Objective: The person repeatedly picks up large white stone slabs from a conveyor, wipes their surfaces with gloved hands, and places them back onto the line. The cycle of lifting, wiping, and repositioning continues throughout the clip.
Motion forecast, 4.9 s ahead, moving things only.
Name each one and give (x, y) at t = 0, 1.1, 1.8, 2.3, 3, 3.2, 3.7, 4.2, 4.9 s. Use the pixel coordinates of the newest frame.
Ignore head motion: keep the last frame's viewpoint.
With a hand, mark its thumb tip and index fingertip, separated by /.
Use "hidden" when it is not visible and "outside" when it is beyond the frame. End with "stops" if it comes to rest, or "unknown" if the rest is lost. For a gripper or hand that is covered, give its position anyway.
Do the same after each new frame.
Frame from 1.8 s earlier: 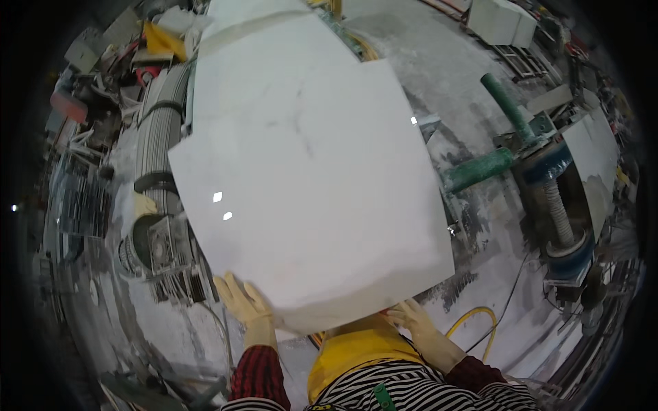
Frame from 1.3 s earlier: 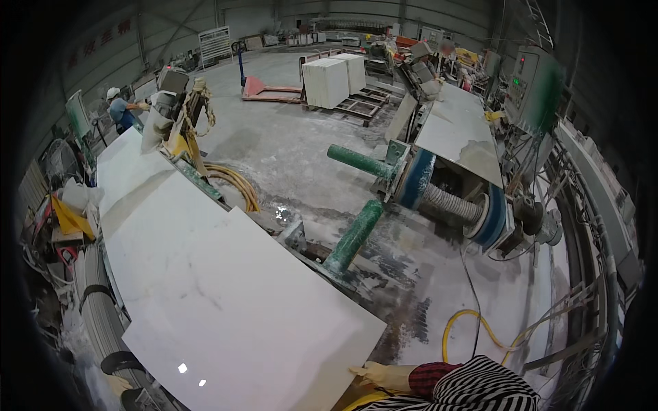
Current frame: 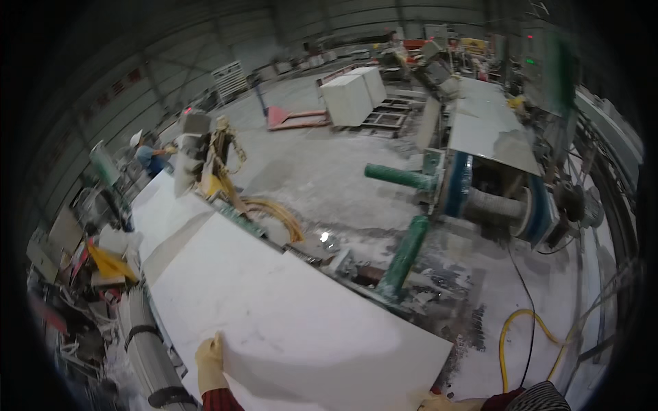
white marble slab: (319, 344) (463, 193) (487, 238) (489, 220) (490, 214) (490, 211) (487, 206) (491, 204) (493, 201)
left hand: (217, 333)/(217, 346) (368, 222)/(365, 236) (418, 226)/(411, 242) (427, 214)/(417, 230) (431, 199)/(423, 212) (431, 196)/(424, 210) (426, 197)/(419, 211) (429, 194)/(423, 207) (431, 194)/(421, 205)
right hand: (412, 408)/(402, 394) (524, 199)/(523, 202) (540, 246)/(538, 237) (545, 286)/(541, 295) (541, 279)/(544, 286) (541, 275)/(542, 283) (539, 262)/(547, 273) (540, 247)/(546, 262) (542, 240)/(552, 247)

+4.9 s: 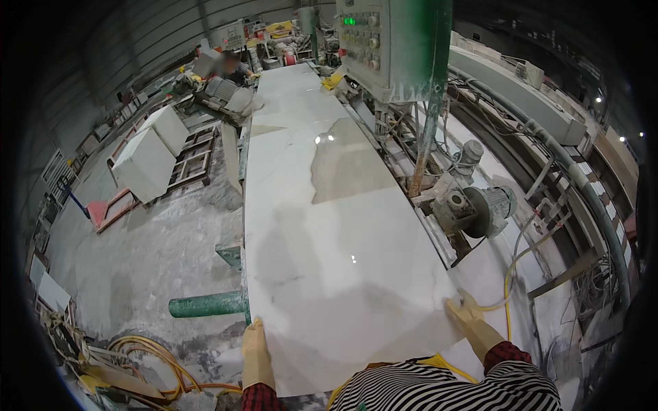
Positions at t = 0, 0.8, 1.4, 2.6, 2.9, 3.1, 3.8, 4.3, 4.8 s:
white marble slab: (347, 283) (339, 279) (347, 277) (336, 273) (342, 269) (330, 271) (327, 270) stops
left hand: (257, 317)/(255, 326) (249, 354)/(262, 356) (257, 347)/(268, 348) outside outside stops
right hand: (443, 304)/(460, 291) (357, 335)/(345, 310) (355, 378)/(330, 352) (357, 348)/(337, 335) (359, 343)/(338, 331) (360, 342)/(338, 330) (359, 339)/(337, 326) (359, 335)/(337, 323) (361, 333)/(337, 321)

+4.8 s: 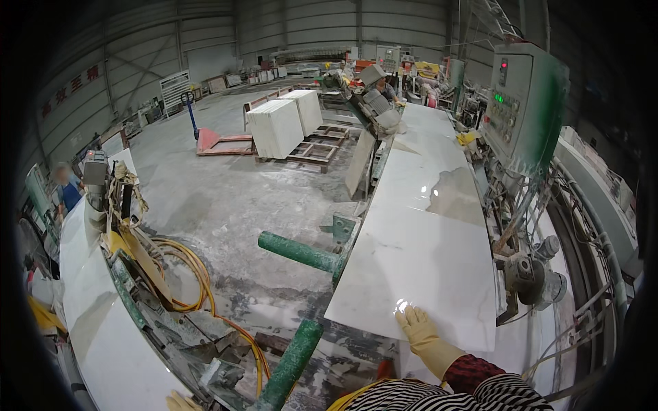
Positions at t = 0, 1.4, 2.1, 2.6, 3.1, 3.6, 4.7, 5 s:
left hand: (188, 398)/(176, 393) (192, 403)/(178, 396) (193, 403)/(179, 397) (194, 405)/(182, 399) (196, 406)/(183, 401) (198, 408)/(184, 403) outside/(191, 405) (207, 409)/(192, 404)
right hand: (409, 332)/(398, 313) (410, 327)/(399, 307) (411, 325)/(401, 305) (411, 322)/(401, 303) (412, 324)/(402, 302) (412, 321)/(403, 301) (421, 341)/(423, 316) (420, 344)/(422, 319)

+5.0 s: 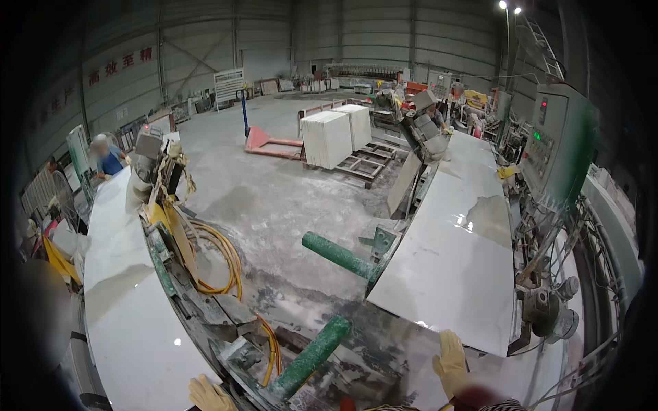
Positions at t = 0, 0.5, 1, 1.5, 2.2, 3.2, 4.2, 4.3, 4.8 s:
white marble slab: (452, 279) (455, 273) (455, 273) (455, 273) (455, 273) (466, 272) (466, 267) (466, 266) (443, 264)
left hand: (216, 383)/(202, 375) (243, 402)/(226, 388) (242, 405)/(235, 391) outside/(225, 410) (329, 386)/(324, 378) (406, 291)/(399, 316) (391, 304)/(386, 325) (387, 306)/(383, 327) (350, 357)/(350, 361)
right hand: (436, 358)/(443, 334) outside outside outside (389, 401)/(386, 397) (456, 345)/(438, 353) (455, 351)/(442, 357) (453, 349)/(442, 357) (412, 356)/(407, 359)

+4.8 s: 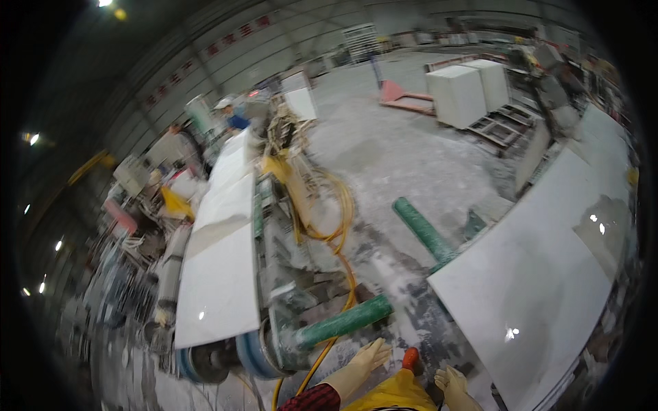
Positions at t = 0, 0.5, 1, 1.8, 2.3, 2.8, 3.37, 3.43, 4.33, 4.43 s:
left hand: (378, 339)/(382, 343) (294, 402)/(301, 402) (221, 391)/(225, 388) (198, 355)/(190, 343) (201, 335)/(194, 323) (199, 336)/(194, 325) stops
right hand: (446, 368)/(442, 367) (316, 368)/(316, 362) (261, 335)/(261, 331) (266, 323)/(260, 306) (264, 317)/(263, 301) (255, 312)/(256, 296) (261, 317)/(261, 299) (262, 316)/(261, 300) (258, 317)/(256, 302) (257, 317)/(256, 303)

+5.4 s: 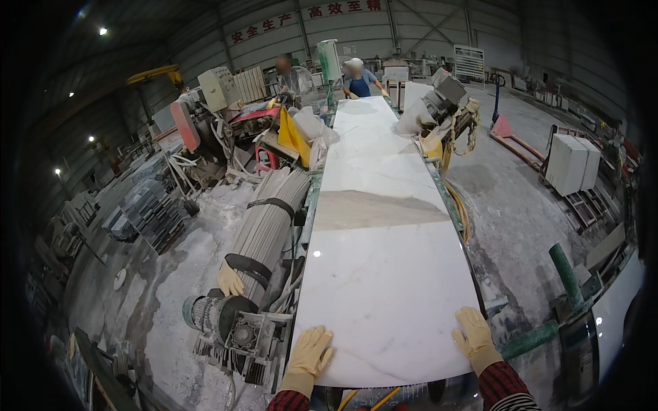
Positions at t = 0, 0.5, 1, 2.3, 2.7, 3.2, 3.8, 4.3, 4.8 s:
left hand: (332, 351)/(330, 334) (332, 352)/(329, 336) (332, 354)/(329, 338) (330, 359)/(327, 344) (330, 360)/(328, 345) (329, 362)/(328, 348) (328, 362)/(328, 350) stops
right hand: (456, 333)/(460, 315) (456, 334)/(461, 316) (459, 335)/(462, 319) (462, 338)/(463, 326) (463, 340)/(463, 327) (463, 341)/(464, 329) (464, 343)/(464, 333) stops

